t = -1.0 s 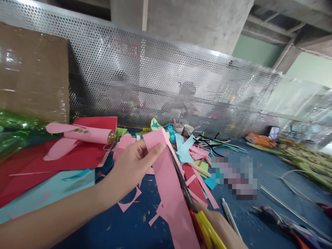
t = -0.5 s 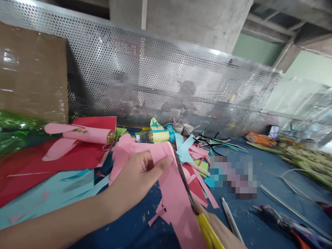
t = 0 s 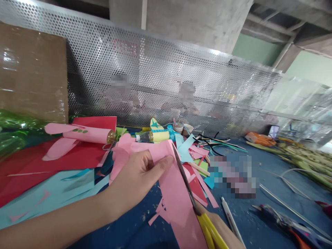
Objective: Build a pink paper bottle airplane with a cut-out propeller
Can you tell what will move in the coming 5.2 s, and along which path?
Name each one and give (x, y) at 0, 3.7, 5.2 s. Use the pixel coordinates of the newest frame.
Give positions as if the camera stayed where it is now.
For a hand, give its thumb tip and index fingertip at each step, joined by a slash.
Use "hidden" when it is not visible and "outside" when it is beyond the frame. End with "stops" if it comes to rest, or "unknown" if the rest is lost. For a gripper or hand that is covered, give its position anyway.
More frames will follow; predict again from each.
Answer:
wide pink paper strip: (177, 197) (177, 204) (178, 162)
left hand: (172, 156)/(150, 174) (171, 154)/(159, 168) (162, 157)/(161, 149)

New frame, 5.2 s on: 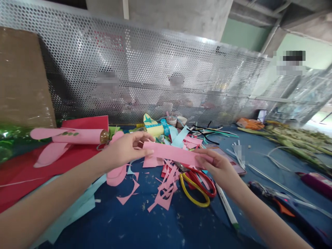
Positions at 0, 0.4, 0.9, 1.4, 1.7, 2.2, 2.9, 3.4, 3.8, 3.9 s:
wide pink paper strip: (171, 154) (165, 174) (154, 169) (147, 161) (144, 151) (144, 167) (143, 169) stops
yellow and red scissors: (192, 181) (192, 181) (190, 181) (201, 157) (191, 178) (189, 182) (188, 183) (188, 183) hidden hidden
short pink paper offcut: hidden hidden hidden hidden hidden hidden hidden hidden (178, 148) (181, 142)
left hand: (154, 151)/(154, 143) (158, 167)/(162, 160) (164, 163)/(166, 160) (158, 147)/(159, 145) (154, 137)/(155, 146) (162, 152)/(153, 162) (163, 152)/(154, 165) (163, 154)/(155, 166) stops
right hand: (196, 157)/(191, 154) (192, 163)/(190, 163) (191, 180)/(197, 179) (196, 157)/(194, 160) (200, 202)/(181, 189) (193, 215)/(172, 175) (192, 215)/(172, 180) (193, 217)/(173, 187) unknown

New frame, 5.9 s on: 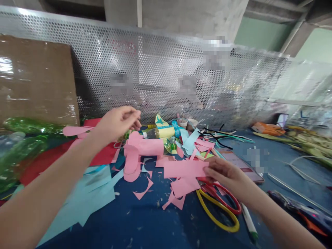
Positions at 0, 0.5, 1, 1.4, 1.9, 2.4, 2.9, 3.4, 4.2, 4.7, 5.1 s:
wide pink paper strip: (186, 169) (189, 154) (165, 155) (161, 153) (161, 153) (169, 152) (169, 151) (167, 155) (146, 170) stops
dark blue glue gun: (301, 216) (301, 216) (301, 216) (301, 216) (301, 216) (301, 216) (317, 212) (258, 191) (173, 161) (170, 160) (171, 158)
plain pink bottle airplane: (144, 149) (149, 152) (159, 161) (160, 162) (161, 160) (164, 157) (165, 156) (165, 159) (152, 168) stops
left hand: (143, 118)/(141, 125) (140, 144)/(141, 140) (153, 163)/(154, 141) (152, 152)/(154, 144) (149, 148)/(151, 145) (150, 147)/(153, 147) (149, 152)/(152, 146) (152, 161)/(155, 149) (150, 152)/(153, 155) stops
right hand: (203, 169)/(203, 168) (205, 155)/(204, 156) (180, 147)/(180, 147) (178, 150)/(175, 149) (180, 150)/(177, 148) (261, 171)/(268, 175) (305, 215)/(321, 227) unknown

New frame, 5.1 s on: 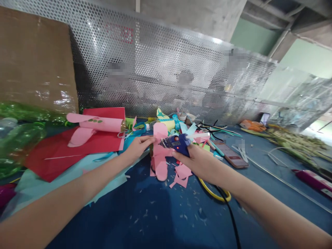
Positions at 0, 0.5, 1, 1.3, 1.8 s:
dark blue glue gun: (178, 144) (176, 144) (186, 143) (184, 144) (193, 145)
right hand: (172, 152)/(177, 156) (171, 153)/(174, 156) (181, 151)/(183, 155) (179, 152)/(184, 155) (187, 151)/(190, 155)

